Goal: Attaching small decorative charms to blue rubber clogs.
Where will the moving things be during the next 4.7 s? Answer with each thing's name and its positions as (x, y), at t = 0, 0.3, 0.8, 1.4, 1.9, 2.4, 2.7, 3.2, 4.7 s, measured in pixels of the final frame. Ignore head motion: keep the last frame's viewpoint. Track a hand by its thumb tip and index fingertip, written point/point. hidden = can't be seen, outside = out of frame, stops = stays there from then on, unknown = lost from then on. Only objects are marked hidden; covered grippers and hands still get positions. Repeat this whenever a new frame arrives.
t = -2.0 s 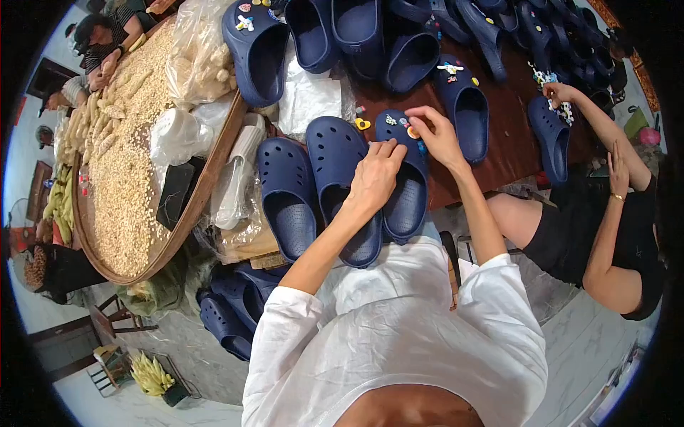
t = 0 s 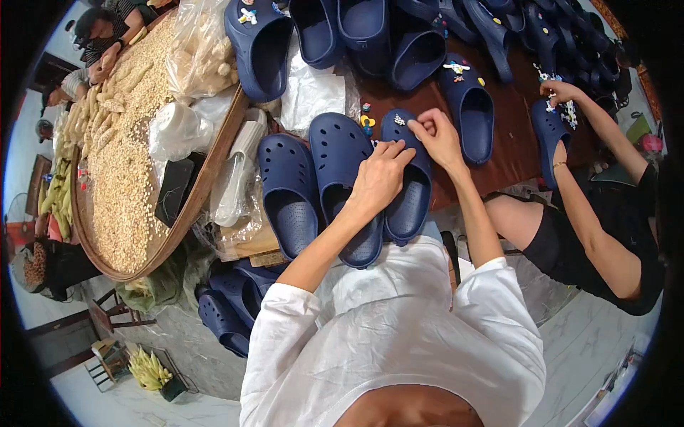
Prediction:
round orange charm: hidden (421, 132) (425, 133) (384, 113) (354, 110) stops
right hand: (409, 123)/(416, 119) (413, 135)/(424, 132) (408, 133)/(421, 130) (388, 108)/(392, 105) (397, 124)/(401, 108) (393, 119)/(402, 115) (396, 118)/(402, 108) (392, 116)/(400, 108) (389, 104)/(393, 101)

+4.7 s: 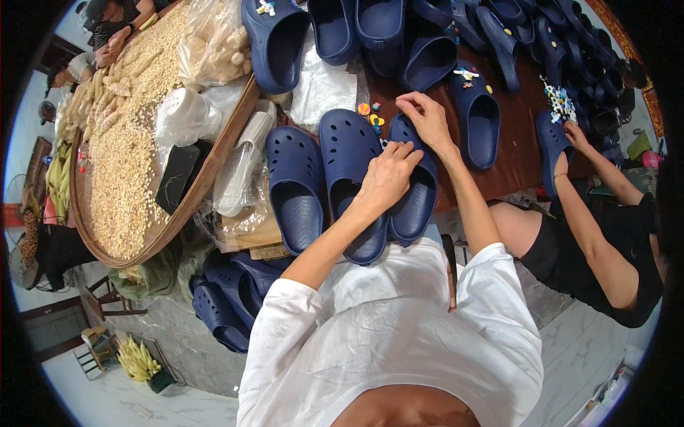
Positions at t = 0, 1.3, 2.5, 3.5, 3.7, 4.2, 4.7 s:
navy blue clog with small charms: (414, 184) (414, 184) (432, 173) (293, 164) (294, 160) stops
navy blue clog with cartoon charms: (476, 113) (476, 113) (476, 113) (476, 113) (476, 113) (476, 114) (448, 148)
white long-eared cartoon charm: (466, 74) (466, 74) (466, 74) (466, 74) (466, 74) (466, 74) (440, 108)
small yellow charm: (488, 89) (488, 89) (488, 89) (488, 89) (488, 89) (488, 89) (468, 124)
left hand: (403, 168)/(419, 151) (404, 168)/(419, 151) (348, 183)/(358, 159) (273, 193)/(259, 164) (277, 183)/(261, 162) (261, 189)/(254, 169) (352, 208)/(365, 191)
right hand: (399, 105)/(403, 102) (397, 109)/(393, 98) (441, 161)/(421, 155) (346, 137)/(333, 131) (394, 131)/(388, 122) (455, 131)/(463, 111) (428, 179)/(427, 157)

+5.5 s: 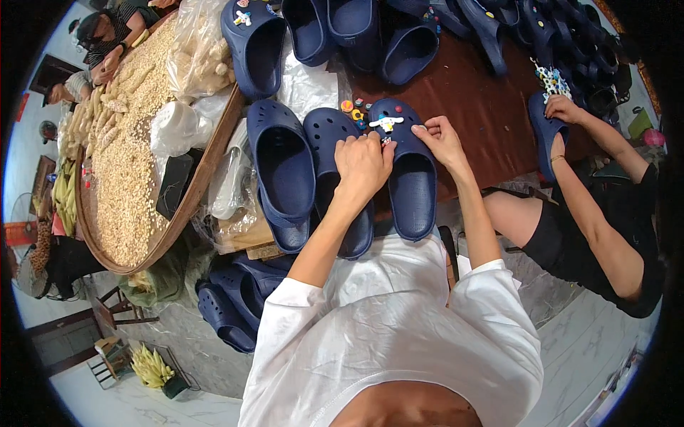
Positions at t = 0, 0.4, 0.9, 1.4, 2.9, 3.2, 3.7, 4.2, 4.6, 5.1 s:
navy blue clog with cartoon charms: (407, 165) (405, 165) (405, 165) (410, 167) (412, 173) (414, 171) (411, 174) (405, 178) stops
left hand: (391, 144)/(376, 144) (393, 138)/(373, 142) (389, 138)/(378, 143) (399, 139)/(378, 150) (399, 149)/(387, 142) (411, 168)/(396, 145) (399, 174)/(396, 144) (391, 173)/(392, 144) stops
right hand: (412, 128)/(424, 126) (415, 126)/(424, 124) (428, 122)/(427, 123) (395, 109)/(400, 102) (397, 127)/(403, 121) (400, 113)/(409, 107) (399, 113)/(401, 106) (408, 115)/(408, 112) (400, 115)/(397, 112) (384, 131)/(391, 128)

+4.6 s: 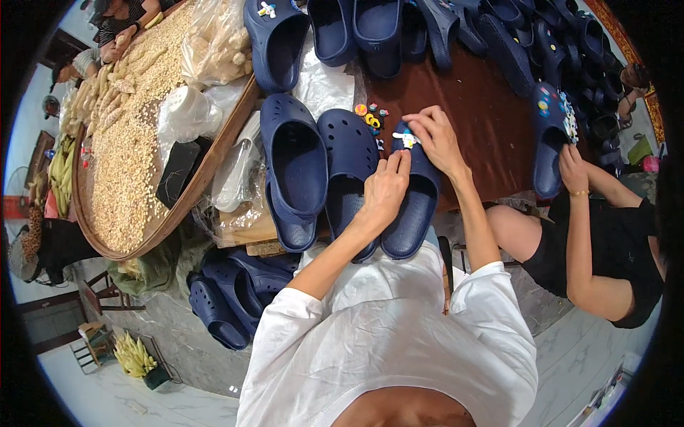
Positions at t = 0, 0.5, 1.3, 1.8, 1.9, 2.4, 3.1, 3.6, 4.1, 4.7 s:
white long-eared cartoon charm: (406, 139) (394, 129) (375, 114) stops
left hand: (398, 179)/(404, 151) (399, 179)/(404, 150) (403, 182)/(411, 169) stops
right hand: (415, 124)/(411, 120) (397, 138)/(404, 136) (397, 119)/(393, 112) (401, 158)/(402, 156) (401, 158)/(403, 156) (402, 154)/(407, 153) (407, 159)/(402, 151) (405, 162)/(399, 153) (396, 153)/(400, 152) (398, 159)/(394, 155)

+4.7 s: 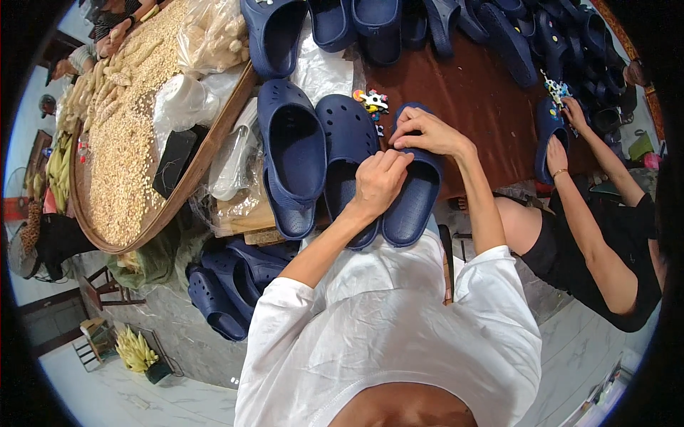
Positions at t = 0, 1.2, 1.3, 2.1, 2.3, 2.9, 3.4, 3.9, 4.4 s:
navy blue clog with cartoon charms: (414, 174) (417, 163) (416, 163) (418, 171) (416, 167) (428, 167) (448, 121) (455, 116) (455, 116)
navy blue clog with heart and flower charms: (376, 14) (376, 14) (376, 14) (376, 14) (376, 14) (376, 14) (376, 14) (376, 14) outside
left hand: (403, 168)/(410, 158) (403, 169)/(411, 157) (403, 169)/(411, 157) (404, 174)/(411, 162) (403, 171)/(410, 160) (368, 178)/(377, 163) (317, 179)/(319, 163) (317, 191)/(318, 175) (319, 192)/(321, 174)
right hand: (398, 146)/(394, 142) (423, 114)/(426, 106) (424, 114)/(426, 107) (396, 91)/(390, 85) (421, 122)/(416, 114) (443, 177)/(446, 153) (458, 128)/(459, 104) (383, 49)/(402, 39) (391, 43)/(396, 47)

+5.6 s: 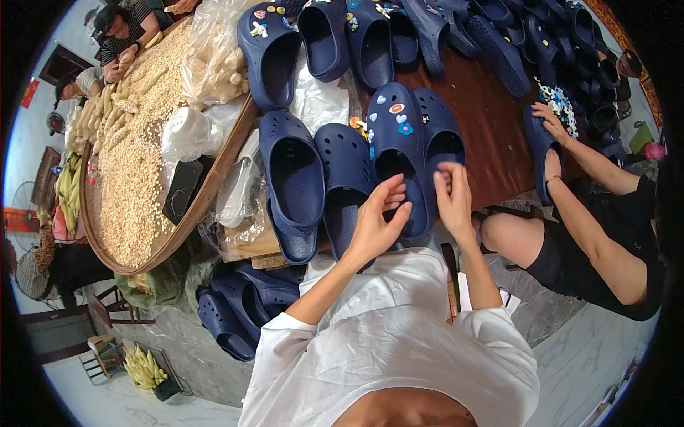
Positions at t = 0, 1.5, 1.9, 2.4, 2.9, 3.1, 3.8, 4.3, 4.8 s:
navy blue clog with heart and flower charms: (398, 155) (408, 201) (408, 200) (408, 199) (407, 200) (406, 198) (408, 201) (408, 203) (408, 207)
brown football charm: (397, 108) (426, 160) (426, 160) (426, 161) hidden hidden hidden hidden hidden
left hand: (407, 206)/(400, 177) (415, 192)/(425, 194) (414, 192)/(427, 191) (417, 194)/(421, 184) (415, 198)/(424, 193) (427, 225)/(430, 214) (401, 216)/(409, 184) stops
right hand: (435, 174)/(439, 167) (426, 174)/(439, 178) (442, 174)/(441, 177) (424, 166)/(441, 170) (425, 159)/(439, 162) (415, 158)/(437, 158) (423, 157)/(431, 152) (417, 154)/(429, 157) (384, 124)/(397, 125)

